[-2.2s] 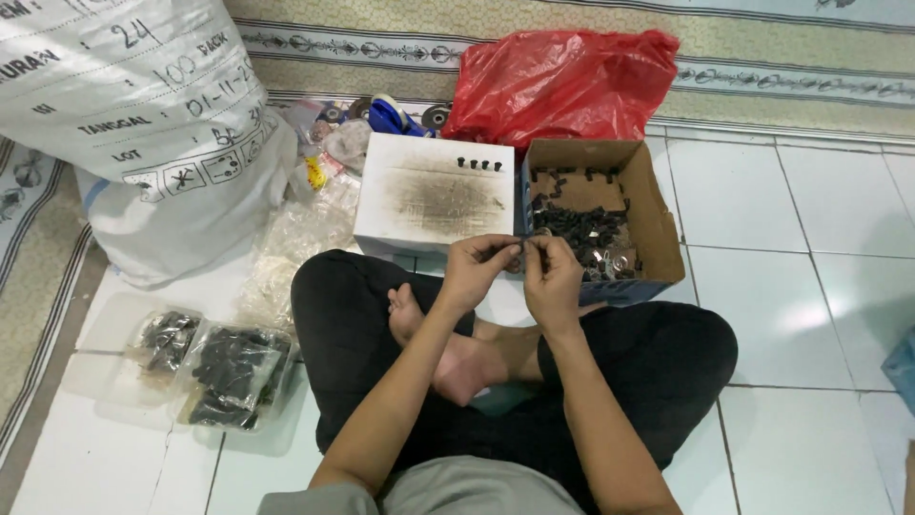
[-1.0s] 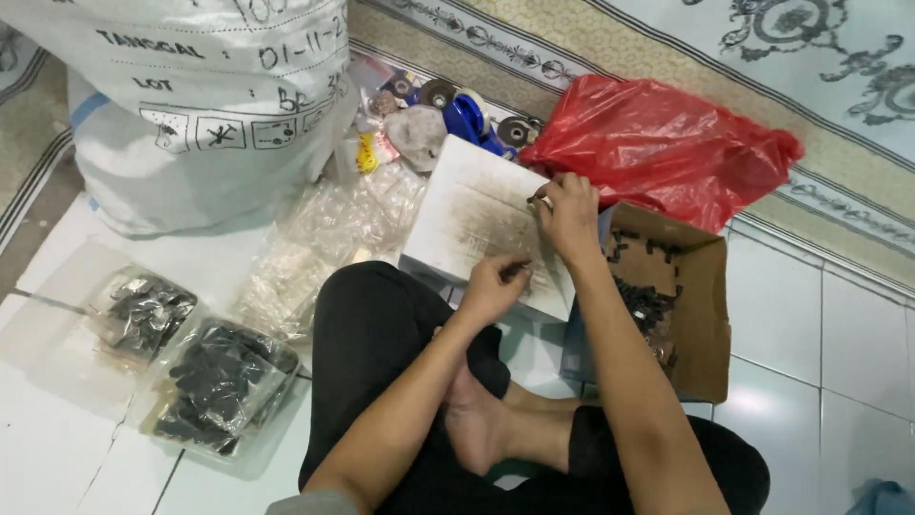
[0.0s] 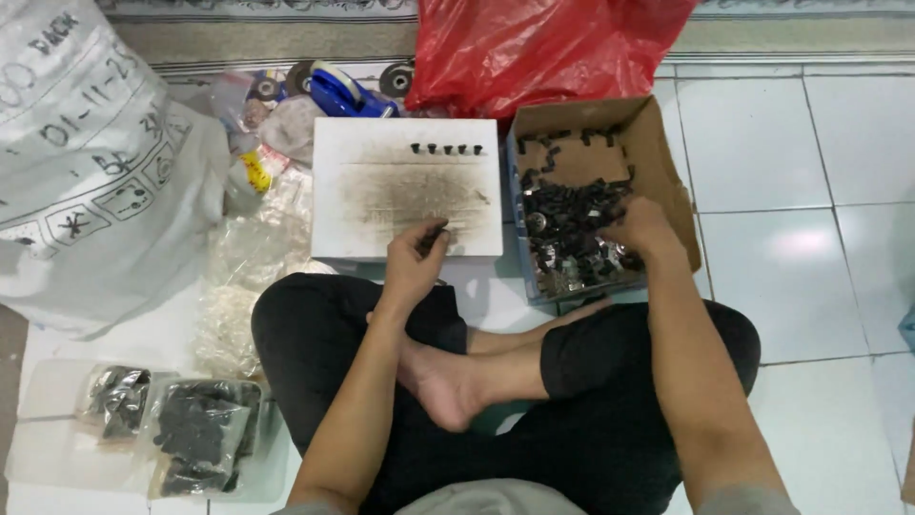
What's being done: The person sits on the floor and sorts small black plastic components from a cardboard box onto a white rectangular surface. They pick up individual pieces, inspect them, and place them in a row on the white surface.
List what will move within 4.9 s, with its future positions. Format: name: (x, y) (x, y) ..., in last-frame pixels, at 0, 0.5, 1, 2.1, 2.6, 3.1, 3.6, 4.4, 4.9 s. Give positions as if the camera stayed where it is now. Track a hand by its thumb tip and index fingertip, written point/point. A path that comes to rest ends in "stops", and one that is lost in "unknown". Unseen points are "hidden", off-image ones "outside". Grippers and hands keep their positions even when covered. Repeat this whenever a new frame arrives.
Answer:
small black plastic component: hidden hidden hidden hidden hidden (489, 248) (455, 328) (466, 346) (440, 249)
left hand: (445, 234)/(447, 221) (495, 239)/(497, 228) (561, 207)/(559, 196) (556, 220)/(551, 206) (558, 223)/(553, 208) (491, 258)/(487, 236) (453, 329)/(449, 310) (461, 340)/(462, 325) (439, 252)/(439, 236)
right hand: (600, 238)/(610, 226) (566, 215)/(567, 208) (577, 192)/(576, 188) (556, 169)/(554, 167) (550, 176)/(546, 179) (545, 218)/(539, 220) (468, 314)/(462, 315) (480, 333)/(471, 339) (445, 252)/(448, 235)

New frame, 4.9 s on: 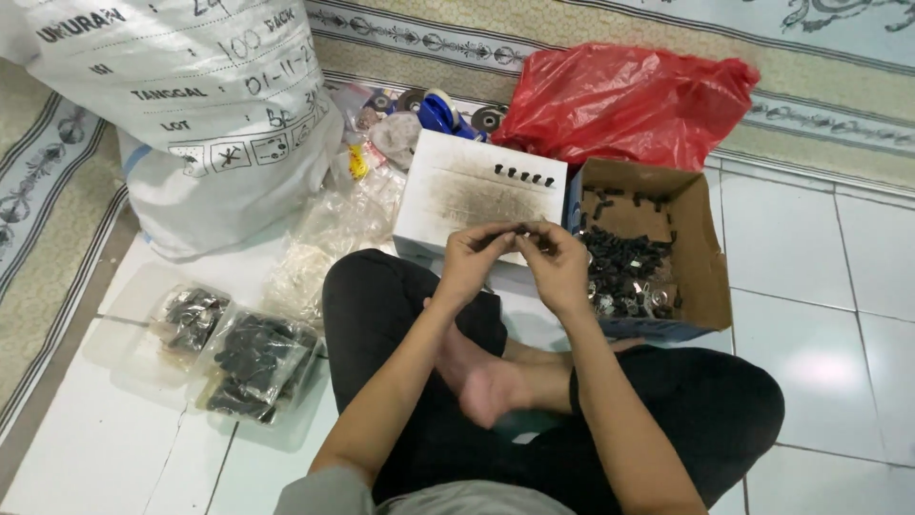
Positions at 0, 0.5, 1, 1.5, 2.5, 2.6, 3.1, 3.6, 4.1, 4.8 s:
small black plastic component: (520, 230) (488, 165) stops
left hand: (517, 234)/(520, 221) (481, 182)/(477, 156) (486, 185)/(480, 162) (488, 188)/(481, 165) (480, 192)/(470, 170) (473, 203)/(466, 183) (554, 263)/(558, 244) (570, 288)/(576, 282) (601, 238)/(598, 242) (633, 225)/(621, 224)
right hand: (519, 238)/(524, 226) (493, 166)/(493, 161) (489, 172)/(490, 167) (491, 171)/(491, 166) (607, 279)/(613, 272) (623, 285)/(632, 279) (695, 309)/(706, 291) (628, 247)/(640, 239) (637, 236)/(633, 243) (644, 229)/(643, 230)

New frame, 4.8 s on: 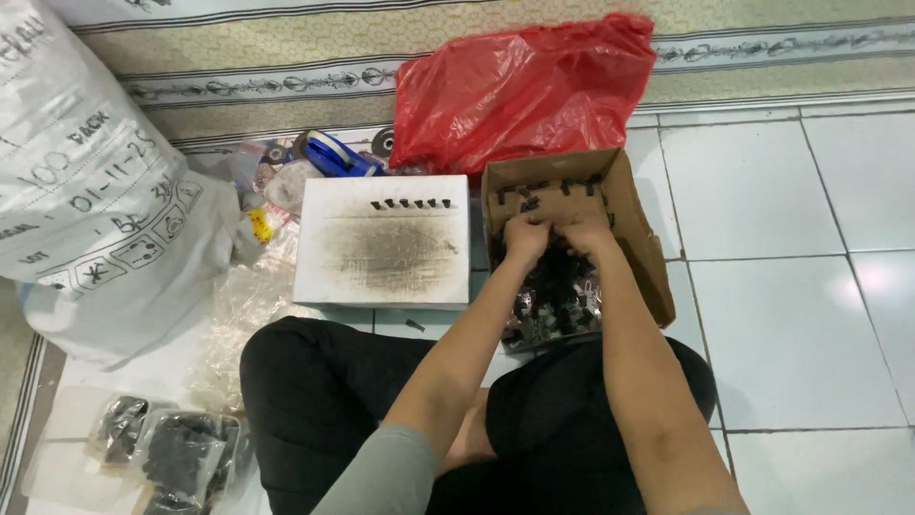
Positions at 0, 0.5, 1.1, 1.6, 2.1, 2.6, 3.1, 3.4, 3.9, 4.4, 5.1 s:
small black plastic component: hidden hidden (375, 247) (350, 242) (325, 221) (346, 207) stops
left hand: (549, 222)/(541, 222) (543, 223)/(545, 232) (372, 250)/(378, 236) (350, 241)/(353, 227) (326, 224)/(327, 210) (323, 241)/(326, 213) (324, 243)/(325, 214) (330, 225)/(324, 202) (508, 256)/(512, 250) (518, 198)/(519, 206) (518, 206)/(520, 215)
right hand: (554, 228)/(562, 225) (572, 221)/(574, 227) (406, 245)/(406, 241) (360, 242)/(360, 242) (332, 226)/(335, 215) (356, 207)/(352, 202) (362, 215)/(354, 201) (397, 191)/(401, 181) (528, 204)/(538, 195) (537, 192)/(535, 206) (540, 200)/(533, 206)

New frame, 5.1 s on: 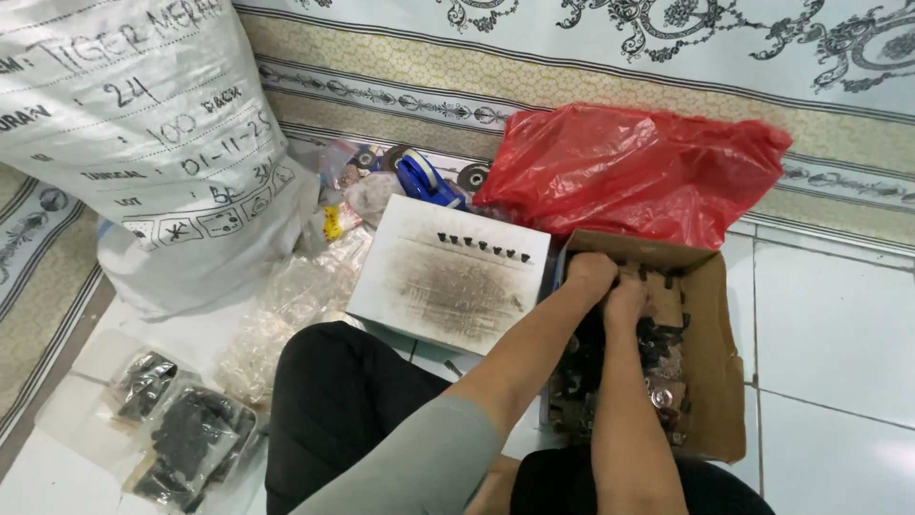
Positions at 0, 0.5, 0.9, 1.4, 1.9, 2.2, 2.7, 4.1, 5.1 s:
small black plastic component: hidden hidden (554, 305) (478, 278) (478, 276) (455, 248) (445, 246) (441, 239) (441, 239)
left hand: (595, 274)/(595, 282) (625, 302)/(628, 307) (545, 324)/(550, 312) (446, 286)/(451, 272) (451, 282)/(455, 269) (429, 260)/(429, 248) (415, 254)/(416, 240) (419, 263)/(424, 246) (609, 354)/(605, 360)
right hand: (620, 274)/(609, 277) (658, 322)/(650, 333) (601, 319)/(605, 321) (460, 282)/(460, 284) (448, 275)/(447, 278) (425, 253)/(425, 254) (414, 248)/(419, 250) (479, 231)/(484, 219) (636, 351)/(630, 352)

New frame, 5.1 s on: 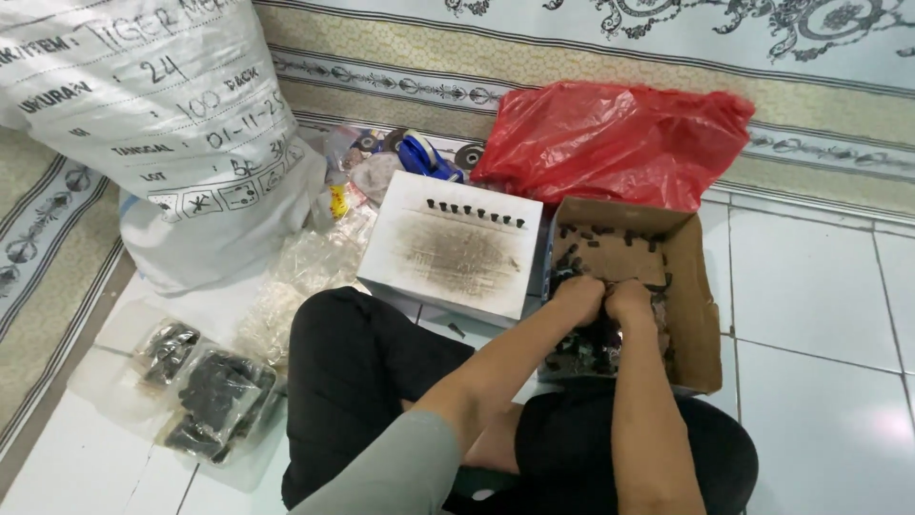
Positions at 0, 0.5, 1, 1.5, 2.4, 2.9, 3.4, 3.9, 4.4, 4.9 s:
left hand: (590, 303)/(586, 309) (615, 293)/(599, 291) (615, 285)/(601, 281) (614, 263)/(605, 249) (608, 295)/(613, 291) (592, 311)/(596, 300) (591, 312)/(596, 297) (594, 305)/(595, 299) (604, 263)/(604, 262) (599, 291)/(597, 289)
right hand: (615, 301)/(610, 304) (606, 304)/(615, 313) (619, 283)/(625, 298) (650, 295)/(652, 307) (640, 298)/(644, 297) (611, 266)/(607, 266) (622, 277)/(614, 280) (668, 303)/(667, 306) (611, 298)/(607, 290) (616, 301)/(604, 298)

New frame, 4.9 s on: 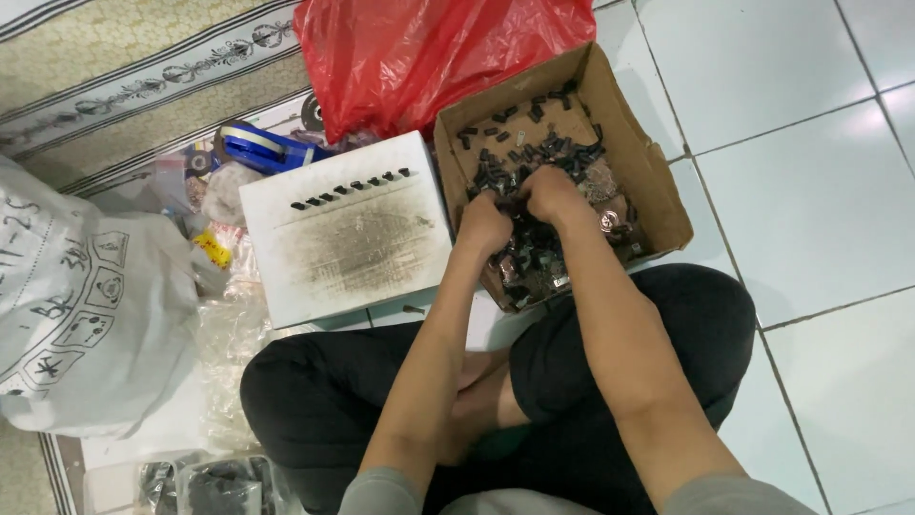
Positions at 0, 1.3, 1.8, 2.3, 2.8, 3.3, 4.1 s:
left hand: (501, 217)/(502, 208) (504, 204)/(504, 194) (499, 204)/(504, 191) (499, 202)/(506, 190) (521, 172)/(516, 179) (512, 174)/(514, 175) (512, 181)/(511, 178)
right hand: (534, 200)/(523, 201) (531, 197)/(527, 201) (538, 188)/(536, 188) (530, 190)/(527, 198) (523, 174)/(524, 172) stops

